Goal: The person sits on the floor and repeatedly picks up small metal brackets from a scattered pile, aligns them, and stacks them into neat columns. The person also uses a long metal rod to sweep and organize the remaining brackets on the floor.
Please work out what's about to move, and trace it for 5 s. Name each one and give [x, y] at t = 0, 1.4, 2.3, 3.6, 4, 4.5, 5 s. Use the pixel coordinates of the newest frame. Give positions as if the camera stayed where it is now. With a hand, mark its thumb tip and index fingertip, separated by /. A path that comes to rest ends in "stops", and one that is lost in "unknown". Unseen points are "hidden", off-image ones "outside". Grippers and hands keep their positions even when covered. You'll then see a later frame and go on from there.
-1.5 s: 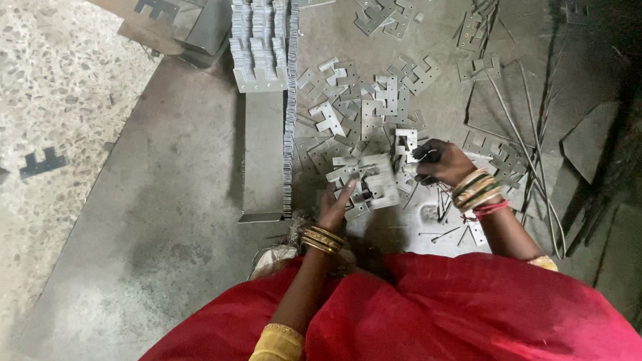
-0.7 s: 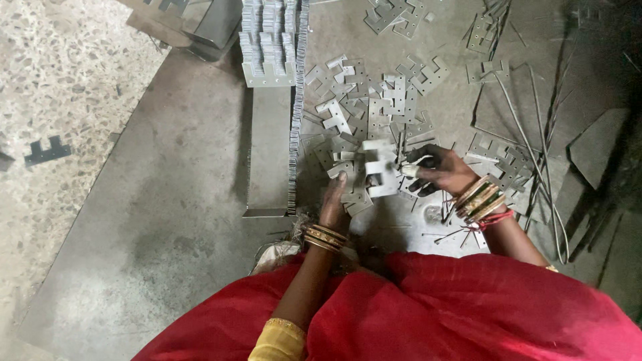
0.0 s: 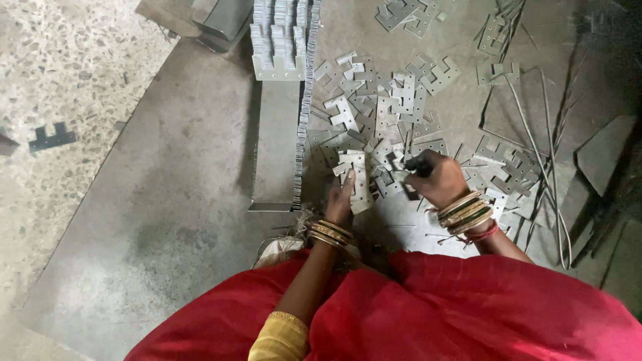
stack of notched metal brackets: [354, 179] [347, 185] [352, 203] [357, 197] [349, 193] [344, 188] [334, 195]
notched metal bracket: [341, 112] [341, 112] [341, 112] [341, 112] [341, 112] [340, 114] [361, 138]
left hand: [351, 172]/[359, 173] [332, 171]/[351, 173] [333, 167]/[364, 181] [340, 177]/[358, 180] [336, 177]/[355, 181] [328, 185]/[335, 185] [325, 190]/[337, 184]
right hand: [409, 177]/[414, 171] [394, 168]/[409, 131] [379, 187]/[364, 185] [399, 194]/[415, 184] [399, 194]/[408, 188] [360, 157]/[347, 126] [368, 188]/[356, 156]

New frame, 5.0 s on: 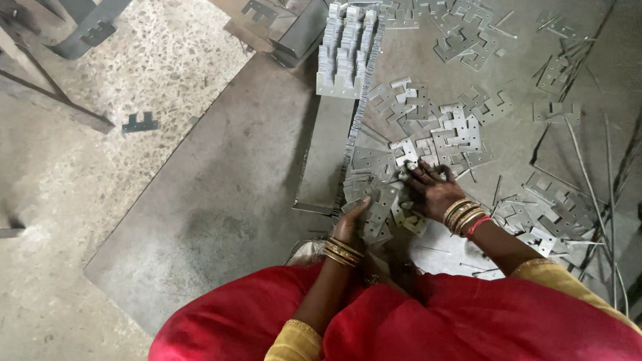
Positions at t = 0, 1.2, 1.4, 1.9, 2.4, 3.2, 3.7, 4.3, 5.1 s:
notched metal bracket: hidden hidden hidden hidden hidden [410, 199] [422, 192] [384, 213] hidden
left hand: [366, 200]/[378, 196] [360, 191]/[377, 195] [347, 186]/[377, 189] [368, 186]/[378, 185] [358, 182]/[390, 192] [350, 184]/[382, 188] [356, 183]/[385, 188] [367, 189]/[389, 197] [361, 189]/[379, 195]
right hand: [407, 206]/[399, 174] [424, 170]/[435, 167] [412, 195]/[413, 182] [435, 227]/[463, 207] [417, 217]/[425, 201] [418, 202]/[434, 204] [433, 187]/[436, 185] [430, 222]/[409, 207] [432, 222]/[435, 196]

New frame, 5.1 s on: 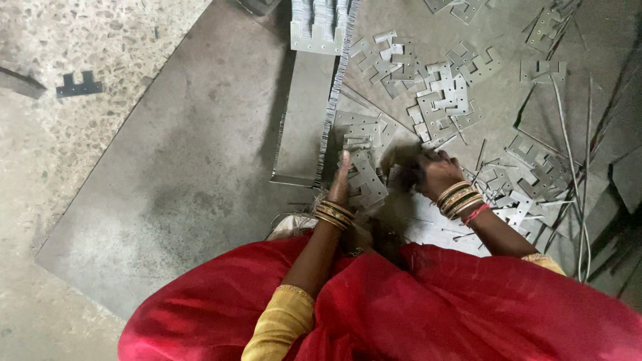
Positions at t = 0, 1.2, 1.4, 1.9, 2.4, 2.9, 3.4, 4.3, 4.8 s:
notched metal bracket: [358, 124] [385, 154] [394, 155] [366, 180] hidden hidden hidden hidden hidden
notched metal bracket: hidden hidden hidden [391, 146] [377, 172] [371, 183] hidden hidden hidden
left hand: [343, 152]/[362, 158] [333, 154]/[352, 158] [336, 156]/[348, 160] [341, 155]/[360, 157] [340, 155]/[360, 159] [347, 156]/[363, 157] [344, 154]/[366, 159] stops
right hand: [416, 185]/[420, 158] [398, 177]/[398, 147] [402, 169]/[407, 150] [395, 164]/[412, 142] [409, 173]/[407, 151] [424, 185]/[409, 166] [419, 180]/[419, 160] [443, 188]/[446, 176] [406, 211]/[390, 198]

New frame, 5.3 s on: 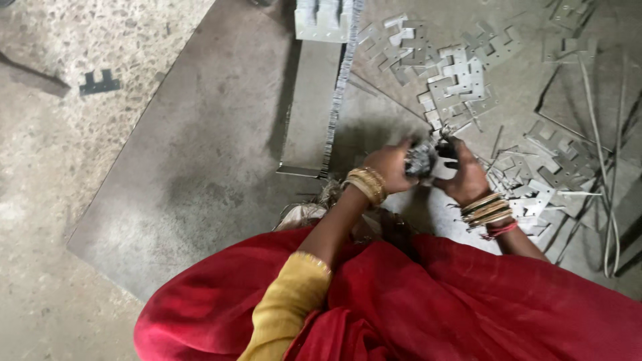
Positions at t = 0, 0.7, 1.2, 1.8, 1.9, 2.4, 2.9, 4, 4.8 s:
stack of notched metal brackets: [420, 158] [408, 164] [419, 164] [427, 168] [428, 168] [436, 167] [375, 71] [335, 14] [335, 14]
long thin metal rods: [605, 150] [605, 150] [605, 150] [605, 150] [605, 150] [605, 150] [605, 150] [605, 150] [611, 135]
left hand: [413, 182]/[408, 146] [391, 138]/[404, 132] [377, 136]/[393, 132] [416, 187]/[412, 154] [418, 187]/[417, 150] [416, 184]/[420, 152] [376, 98]/[365, 80] [330, 126]/[315, 71] [339, 146]/[319, 108]
right hand: [429, 182]/[446, 138] [419, 188]/[431, 148] [418, 183]/[443, 146] [420, 185]/[450, 150] [420, 186]/[451, 150] [426, 186]/[457, 151] [431, 188]/[455, 155] [552, 164]/[581, 153] [603, 190]/[610, 196]

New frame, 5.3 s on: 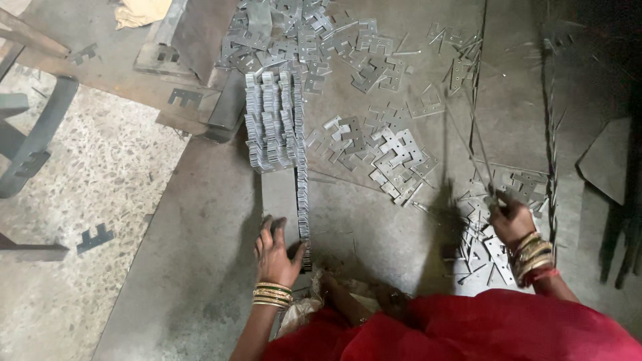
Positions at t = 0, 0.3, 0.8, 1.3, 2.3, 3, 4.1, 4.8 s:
long thin metal rods: [480, 155] [486, 75] [428, 110] [302, 64] [302, 58] [345, 66] [350, 65] [389, 72]
right hand: [488, 200]/[492, 191] [482, 109]/[489, 101] [449, 169]/[454, 140] [338, 100]/[333, 75] [330, 91]/[330, 76] [389, 107]/[385, 88] [385, 105]/[383, 85] [423, 115]/[424, 97]

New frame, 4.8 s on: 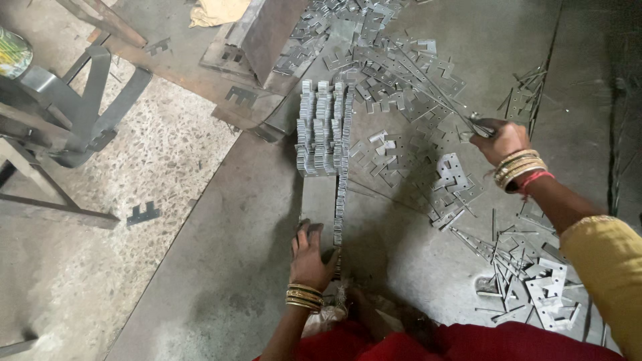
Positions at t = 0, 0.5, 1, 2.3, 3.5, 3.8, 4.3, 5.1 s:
long thin metal rods: [441, 95] [422, 89] [418, 110] [449, 113] [412, 103] [461, 146] [409, 112] [495, 116]
long curved sheet-metal strip: [310, 76] [310, 76] [310, 76] [310, 76] [289, 91] stops
left hand: [339, 252]/[319, 225] [337, 253]/[318, 224] [337, 255]/[319, 226] [298, 200]/[279, 181] [283, 168]/[269, 155] [289, 217]/[277, 204] [409, 334]/[411, 324] [412, 327]/[411, 308]
right hand: [472, 142]/[476, 124] [444, 139]/[443, 122] [443, 155]/[446, 135] [476, 163]/[482, 144] [448, 133]/[446, 120] [505, 200]/[508, 183] [437, 145]/[440, 130] [515, 164]/[525, 152]

